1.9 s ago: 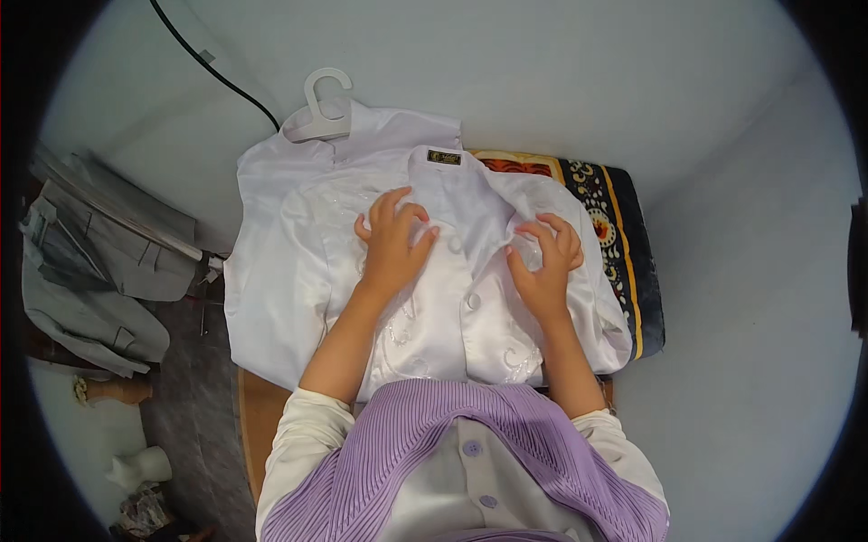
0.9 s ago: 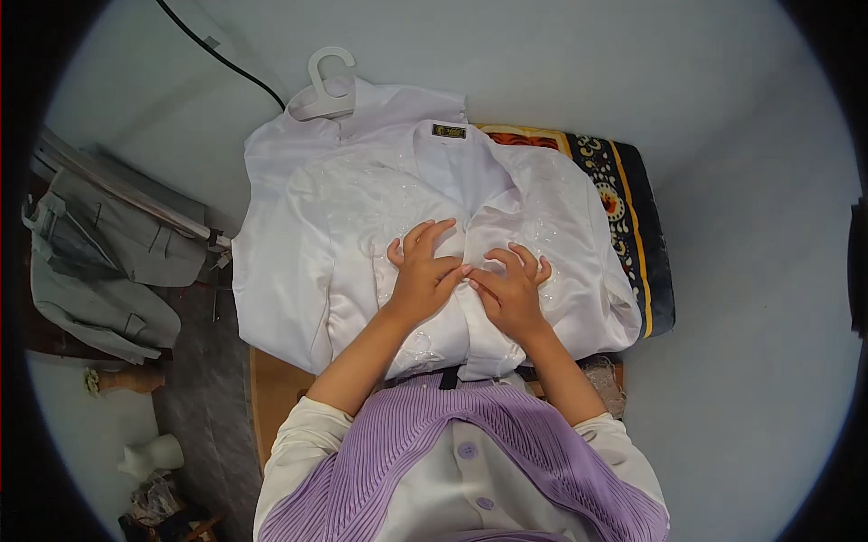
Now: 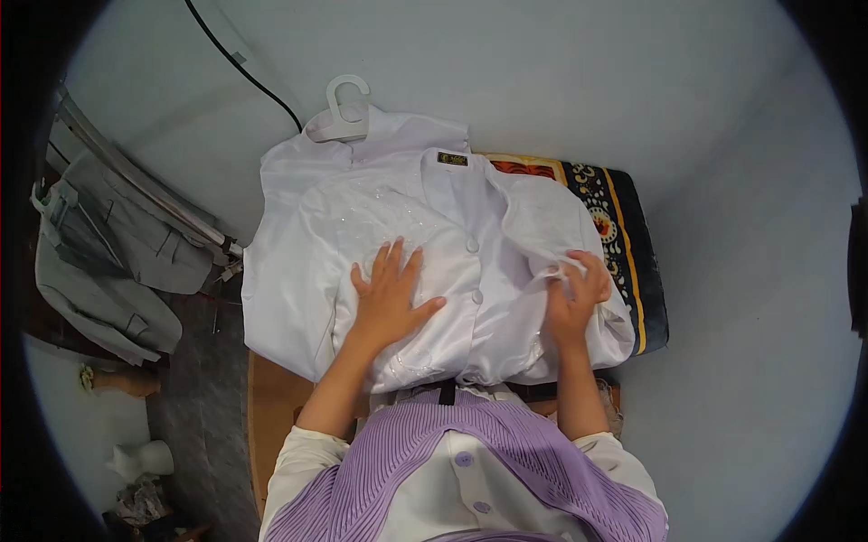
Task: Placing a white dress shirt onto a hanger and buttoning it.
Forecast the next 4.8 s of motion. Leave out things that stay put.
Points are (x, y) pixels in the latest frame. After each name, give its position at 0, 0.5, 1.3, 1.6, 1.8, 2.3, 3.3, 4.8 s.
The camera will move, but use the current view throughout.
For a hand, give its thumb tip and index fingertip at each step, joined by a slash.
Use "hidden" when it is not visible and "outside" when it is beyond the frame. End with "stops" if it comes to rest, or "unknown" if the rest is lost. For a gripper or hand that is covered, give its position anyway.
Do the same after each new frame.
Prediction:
white embroidered long-sleeved jacket: (468, 274) (439, 297) (452, 288) (463, 222) (471, 272) (487, 282) (478, 287) (476, 292)
left hand: (440, 297)/(423, 257) (291, 301)/(285, 274) (308, 169)/(291, 163) (314, 56)/(290, 53) (360, 119)/(345, 99) (476, 240)/(450, 222) (387, 174)/(376, 155) (455, 221)/(439, 189)
right hand: (555, 279)/(557, 267) (581, 324)/(569, 298) (623, 198)/(636, 195) (667, 132)/(686, 135) (588, 173)/(608, 161) (636, 314)/(648, 308) (595, 357)/(640, 329) (489, 244)/(497, 212)

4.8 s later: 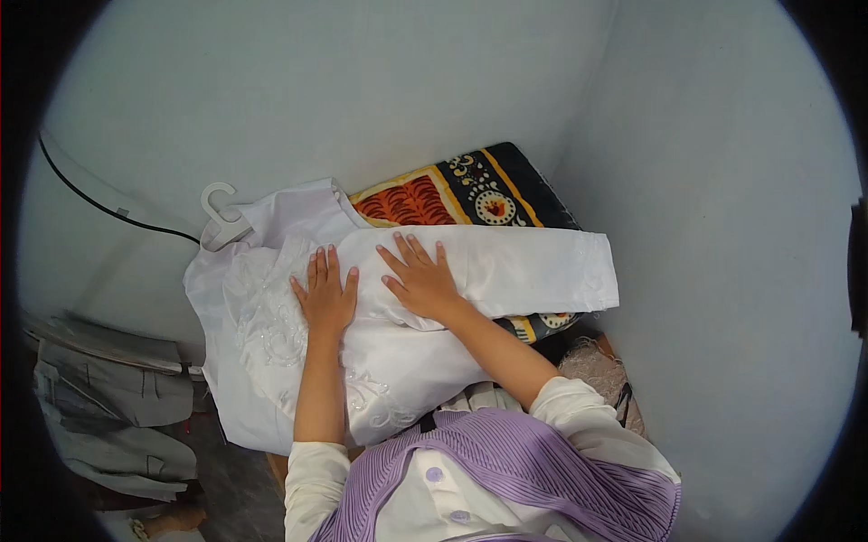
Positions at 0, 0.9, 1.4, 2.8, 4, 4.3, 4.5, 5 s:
white embroidered long-sleeved jacket: (400, 325) (370, 326) (367, 317) (372, 320) (388, 314) (395, 316) (399, 317) (371, 328)
left hand: (354, 271)/(330, 247) (340, 267)/(320, 243) (339, 270)/(314, 249) (328, 268)/(303, 249) (410, 272)/(401, 244) unknown
right hand: (390, 279)/(385, 246) (453, 229)/(453, 197) (387, 271)/(370, 234) (504, 230)/(521, 196) (585, 242)/(603, 221) (612, 275)/(628, 260) (608, 278)/(620, 265) (490, 257)/(499, 223)

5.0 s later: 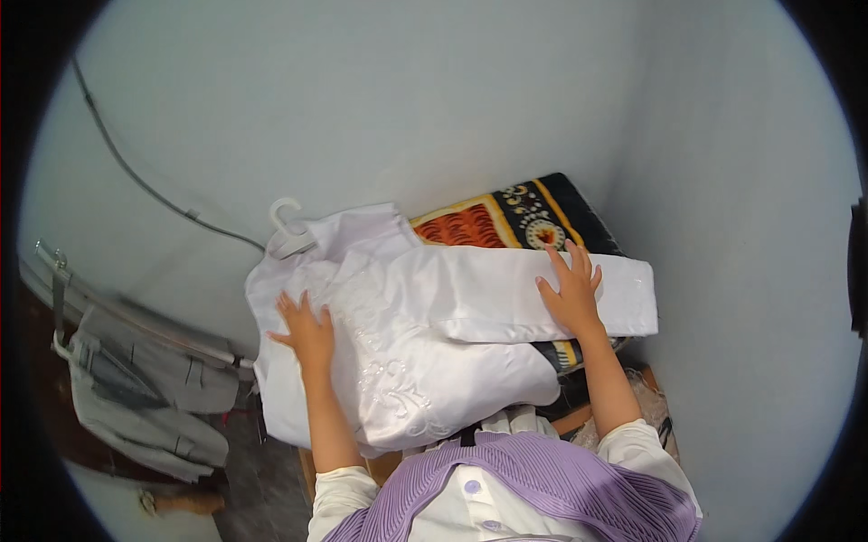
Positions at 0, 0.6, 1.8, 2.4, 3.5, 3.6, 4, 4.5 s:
white embroidered long-sleeved jacket: (423, 341) (400, 345) (443, 317) (418, 333) (414, 338) (410, 339) (396, 352) (399, 348)
left hand: (324, 312)/(304, 296) (277, 353)/(273, 350) (318, 373)/(287, 364) (331, 356)/(310, 337) (377, 362)/(351, 341) (378, 359)/(354, 339) (357, 407)/(339, 387) (321, 442)/(306, 440)
right hand: (539, 282)/(548, 250) (454, 258)/(455, 248) (469, 320)/(487, 299) (458, 252)/(437, 210) (418, 275)/(414, 250) (413, 276)/(410, 249) (375, 332)/(364, 305) (377, 327)/(364, 302)

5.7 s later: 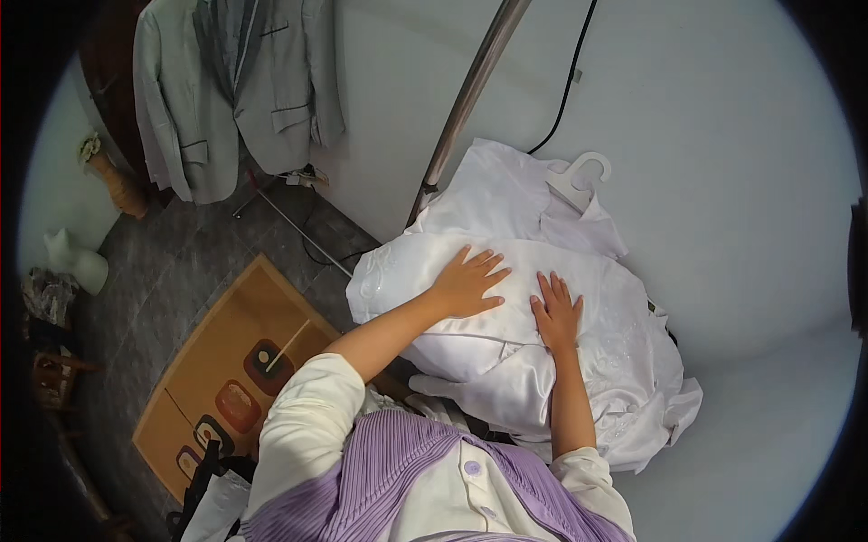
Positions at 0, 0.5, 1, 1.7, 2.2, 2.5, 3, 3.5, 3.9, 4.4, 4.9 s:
white embroidered long-sleeved jacket: (536, 339) (559, 340) (554, 341) (578, 352) (577, 365) (588, 361) (580, 335) (578, 338) (591, 345) (575, 335) (547, 338)
left hand: (503, 301)/(512, 266) (434, 275)/(427, 238) (482, 328)/(488, 294) (465, 283)/(462, 260) (565, 280)/(568, 254) (565, 237)/(570, 236) (542, 168)/(547, 155) (585, 283)/(589, 274) (608, 285)/(618, 270) (481, 303)/(495, 273) (482, 241)/(501, 237)
right hand: (533, 300)/(541, 275) (533, 300)/(543, 275) (562, 272)/(570, 252) (657, 346)/(673, 333) (649, 368)/(660, 361) (675, 353)/(680, 347) (681, 288)/(692, 283) (567, 363)/(577, 364) (583, 394)/(590, 395) (474, 399)/(499, 398) (444, 418)/(450, 417)

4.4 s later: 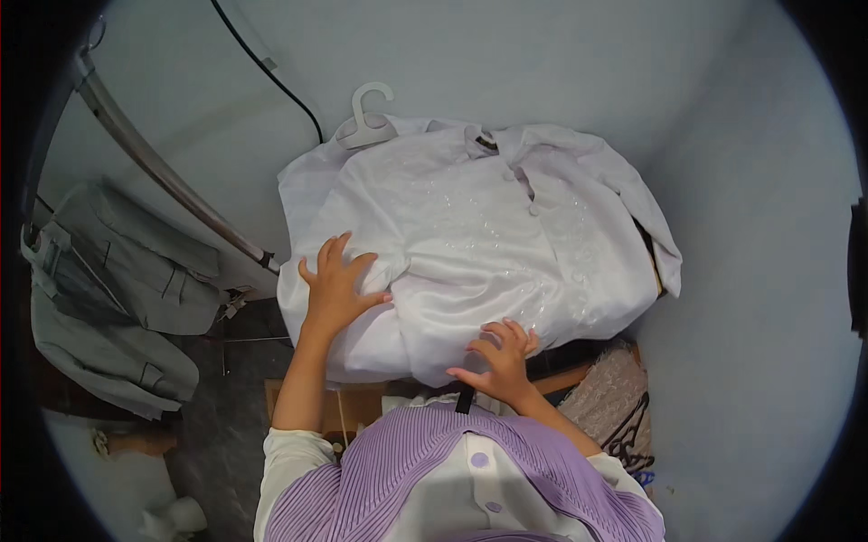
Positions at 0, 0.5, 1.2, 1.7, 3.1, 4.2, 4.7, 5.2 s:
white embroidered long-sleeved jacket: (488, 244) (460, 273) (487, 261) (474, 270) (465, 264) (512, 261) (543, 257) (535, 246)
left hand: (383, 296)/(372, 263) (335, 253)/(344, 235) (422, 237)/(426, 203) (397, 270)/(405, 236) (399, 262)/(404, 229) (500, 226)/(515, 201) (483, 216)/(507, 212) (553, 205)/(558, 182)
right hand: (454, 370)/(473, 352) (452, 400)/(454, 397) (434, 384)/(434, 365) (378, 320)/(392, 290) (444, 398)/(458, 384) (549, 350)/(572, 344) (548, 390)/(552, 387) (603, 308)/(619, 298)

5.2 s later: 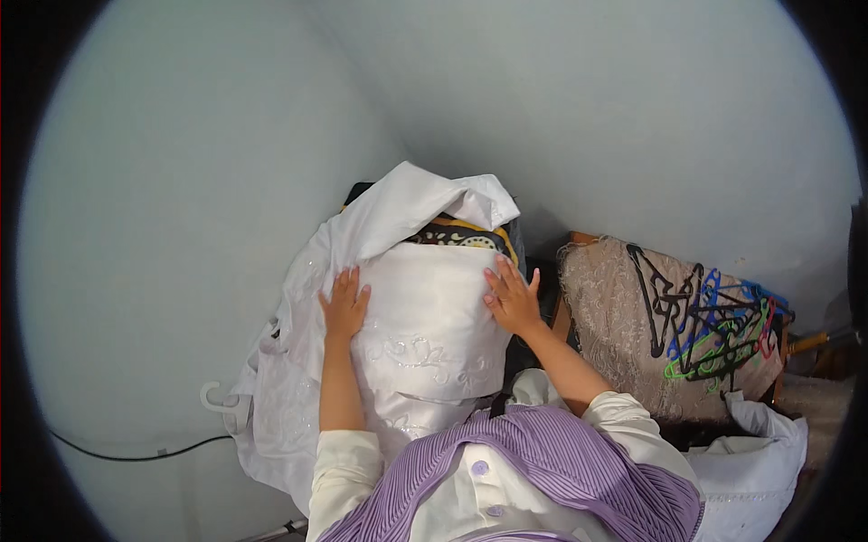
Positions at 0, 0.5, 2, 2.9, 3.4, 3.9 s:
white embroidered long-sleeved jacket: (393, 332) (399, 321) (381, 326) (374, 331) (375, 338) (356, 358)
left hand: (369, 288)/(355, 267) (413, 273)/(398, 246) (389, 311)/(365, 294) (370, 315)/(352, 301) (372, 317)/(356, 300) (353, 337)/(345, 323)
right hand: (490, 294)/(493, 268) (469, 308)/(472, 281) (496, 259)/(499, 228) (371, 315)/(361, 292) (505, 273)/(514, 236) (420, 315)/(404, 279)

